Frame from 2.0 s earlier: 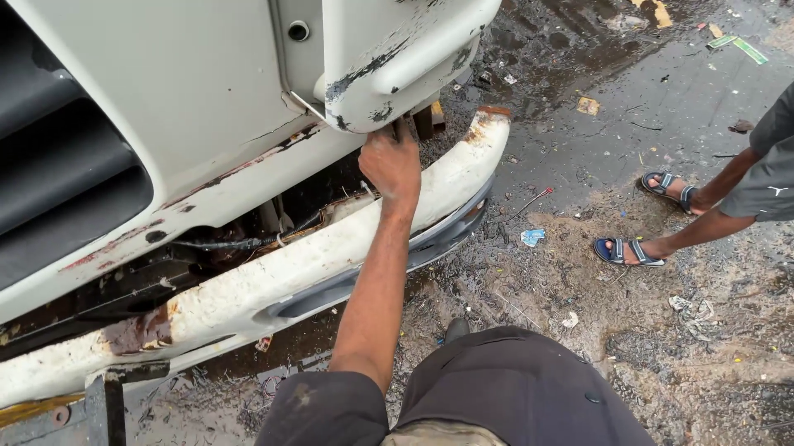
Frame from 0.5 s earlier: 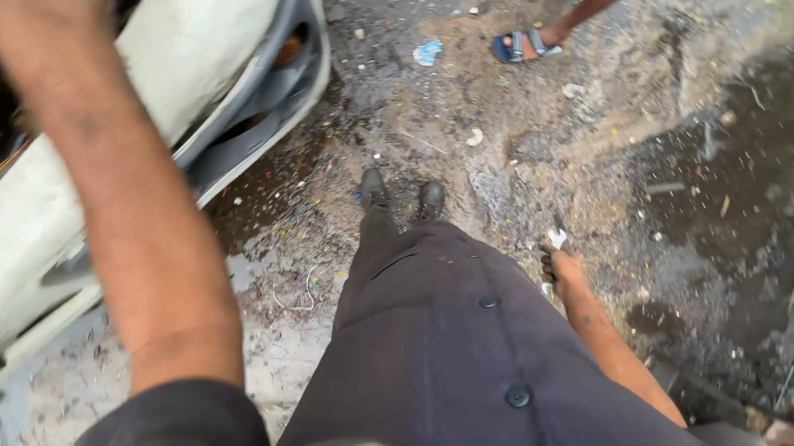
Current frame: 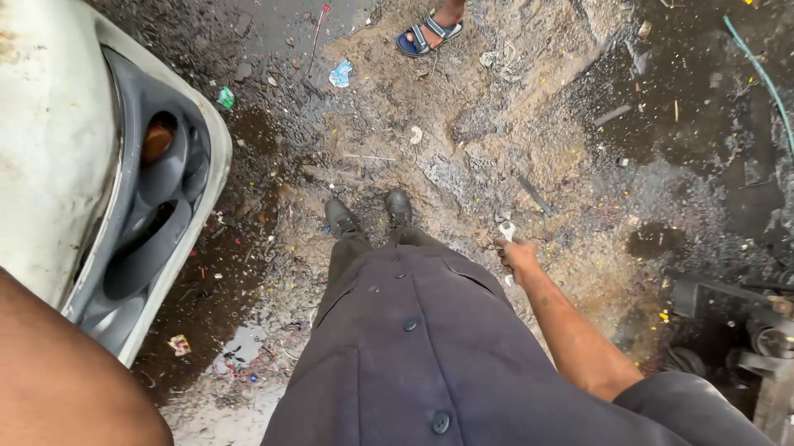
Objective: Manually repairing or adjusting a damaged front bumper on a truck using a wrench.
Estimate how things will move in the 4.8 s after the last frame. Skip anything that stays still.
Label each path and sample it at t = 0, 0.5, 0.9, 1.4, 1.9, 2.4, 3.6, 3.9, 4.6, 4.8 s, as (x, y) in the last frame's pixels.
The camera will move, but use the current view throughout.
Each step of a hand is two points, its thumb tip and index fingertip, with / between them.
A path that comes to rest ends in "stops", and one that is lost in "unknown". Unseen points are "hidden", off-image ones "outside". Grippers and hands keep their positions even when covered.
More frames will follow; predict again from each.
silver open-ended wrench: (509, 244) (523, 247) (516, 220) (444, 165) (446, 144) (450, 144) (444, 154) (421, 157) (276, 176) (267, 207)
small rusty washer: hidden hidden hidden hidden hidden hidden hidden hidden (254, 197) (240, 224)
right hand: (498, 240)/(498, 242) (512, 242)/(514, 245) (509, 215)/(511, 217) (438, 160)/(435, 167) (442, 139)/(440, 144) (448, 139)/(443, 144) (440, 149)/(437, 154) unknown

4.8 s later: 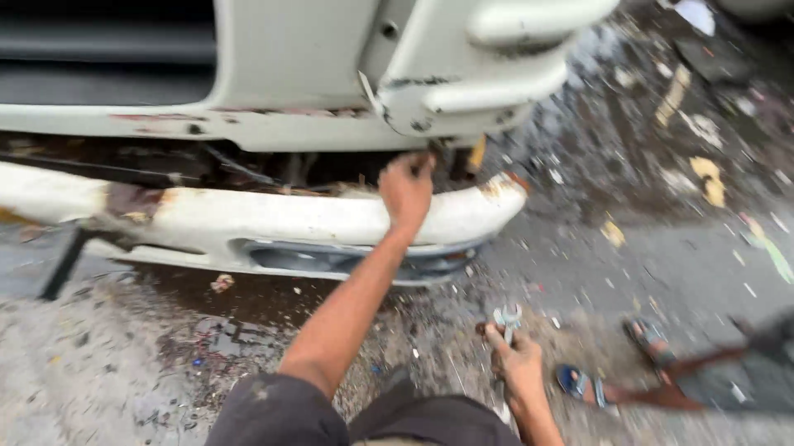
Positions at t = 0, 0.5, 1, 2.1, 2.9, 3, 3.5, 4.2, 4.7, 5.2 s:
silver open-ended wrench: (507, 344) (539, 365) (543, 375) (467, 167) (458, 162) (457, 175) (463, 348) outside (383, 419) (324, 393)
small rusty washer: (481, 328) (515, 349) (519, 359) (441, 151) (446, 281) (447, 296) (449, 360) outside hidden hidden
left hand: (431, 158)/(427, 155) (433, 138)/(429, 136) (435, 133)/(436, 137) (429, 151)/(431, 153) (427, 144)/(423, 141) (425, 155)/(422, 151) (310, 379)/(310, 375) outside outside (296, 376)/(295, 375)
right hand: (494, 330)/(488, 331) (525, 351)/(519, 352) (529, 362)/(522, 358) (447, 154)/(448, 154) (441, 148)/(443, 149) (437, 160)/(442, 163) (450, 348)/(449, 346) outside/(468, 443) (369, 418)/(375, 417) (315, 394)/(319, 397)

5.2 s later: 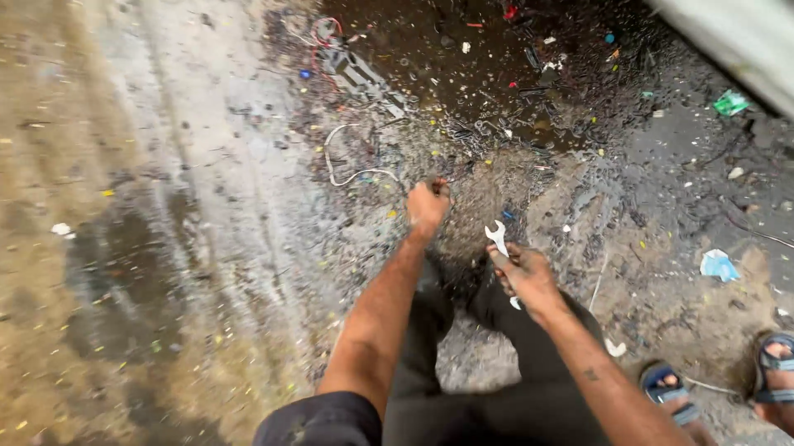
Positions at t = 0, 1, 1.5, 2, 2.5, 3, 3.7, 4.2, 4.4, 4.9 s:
silver open-ended wrench: (505, 261) (543, 138) (533, 134) (540, 140) (540, 140) (530, 137) (504, 167) (508, 252) (541, 305) outside
left hand: (443, 188)/(441, 185) (458, 131)/(461, 127) (429, 120)/(429, 118) (395, 98)/(392, 96) (392, 100)/(392, 93) (396, 102)/(398, 98) (403, 134)/(403, 134) (480, 239)/(479, 237) (514, 302)/(515, 295) outside
right hand: (490, 254)/(491, 260) (552, 121)/(546, 134) (537, 117)/(531, 130) (545, 123)/(539, 135) (545, 123)/(538, 136) (535, 121)/(529, 134) (506, 154)/(502, 163) (498, 246)/(496, 247) (530, 299)/(530, 294) outside

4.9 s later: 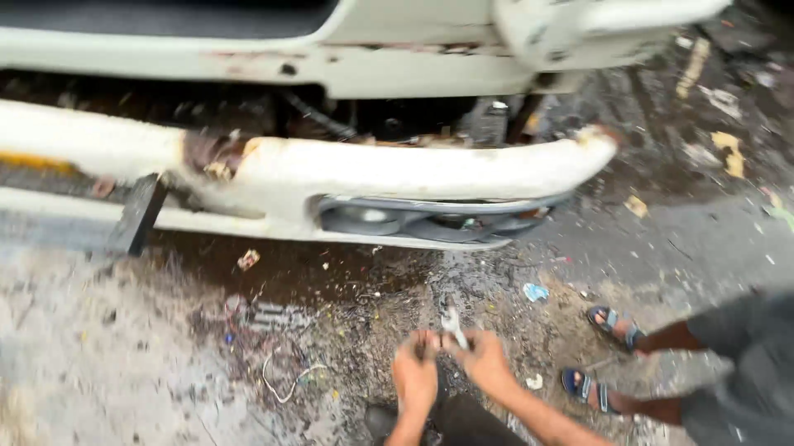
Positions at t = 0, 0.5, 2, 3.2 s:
silver open-ended wrench: (460, 337) (586, 168) (606, 95) (599, 89)
left hand: (437, 345)/(433, 342) (552, 151)/(548, 147) (580, 68)/(565, 74) (546, 77)/(532, 77)
right hand: (445, 346)/(445, 342) (568, 158)/(561, 163) (593, 74)/(593, 78) (580, 77)/(582, 88)

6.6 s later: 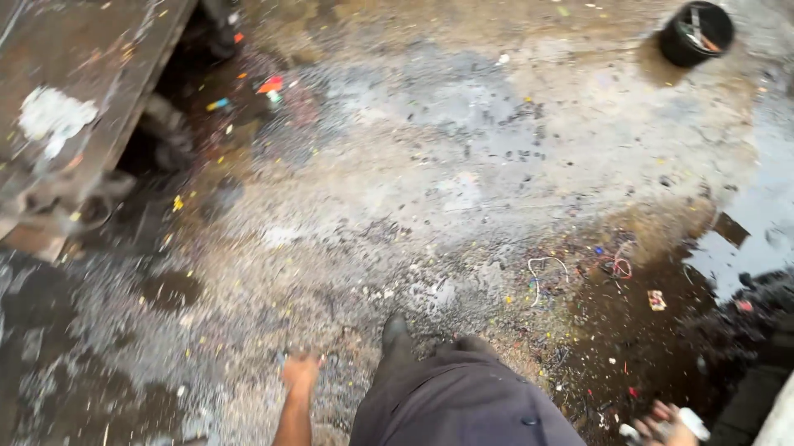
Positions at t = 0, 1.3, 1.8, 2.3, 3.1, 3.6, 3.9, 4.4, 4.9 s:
silver open-ended wrench: (633, 434) (599, 210) (595, 89) (549, 39) outside outside outside outside outside
left hand: (318, 349)/(318, 356) (393, 186)/(390, 197) (386, 72)/(387, 80) (377, 117)/(374, 122) outside outside outside outside outside
right hand: (657, 393)/(644, 392) (589, 207)/(590, 216) (587, 82)/(583, 88) (539, 36)/(535, 42) outside outside outside outside outside

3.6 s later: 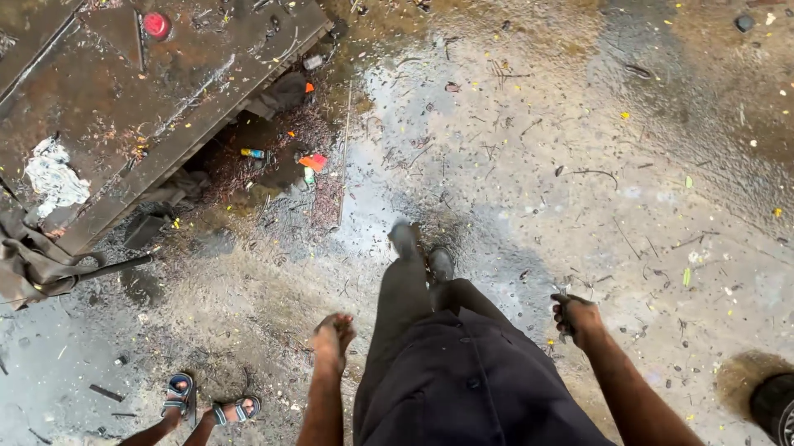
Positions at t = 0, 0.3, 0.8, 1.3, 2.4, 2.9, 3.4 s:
silver open-ended wrench: (562, 312) (534, 236) (445, 158) (480, 161) (538, 64) (476, 158) hidden
left hand: (338, 315)/(345, 314) (374, 210)/(379, 212) (423, 119)/(421, 124) (428, 115)/(423, 109) (386, 268)/(387, 274) (446, 429)/(445, 427) outside
right hand: (560, 301)/(549, 297) (527, 229)/(521, 229) (441, 155)/(439, 156) (479, 158)/(473, 165) (527, 65)/(528, 80) (462, 159)/(464, 164) (309, 305)/(315, 302)

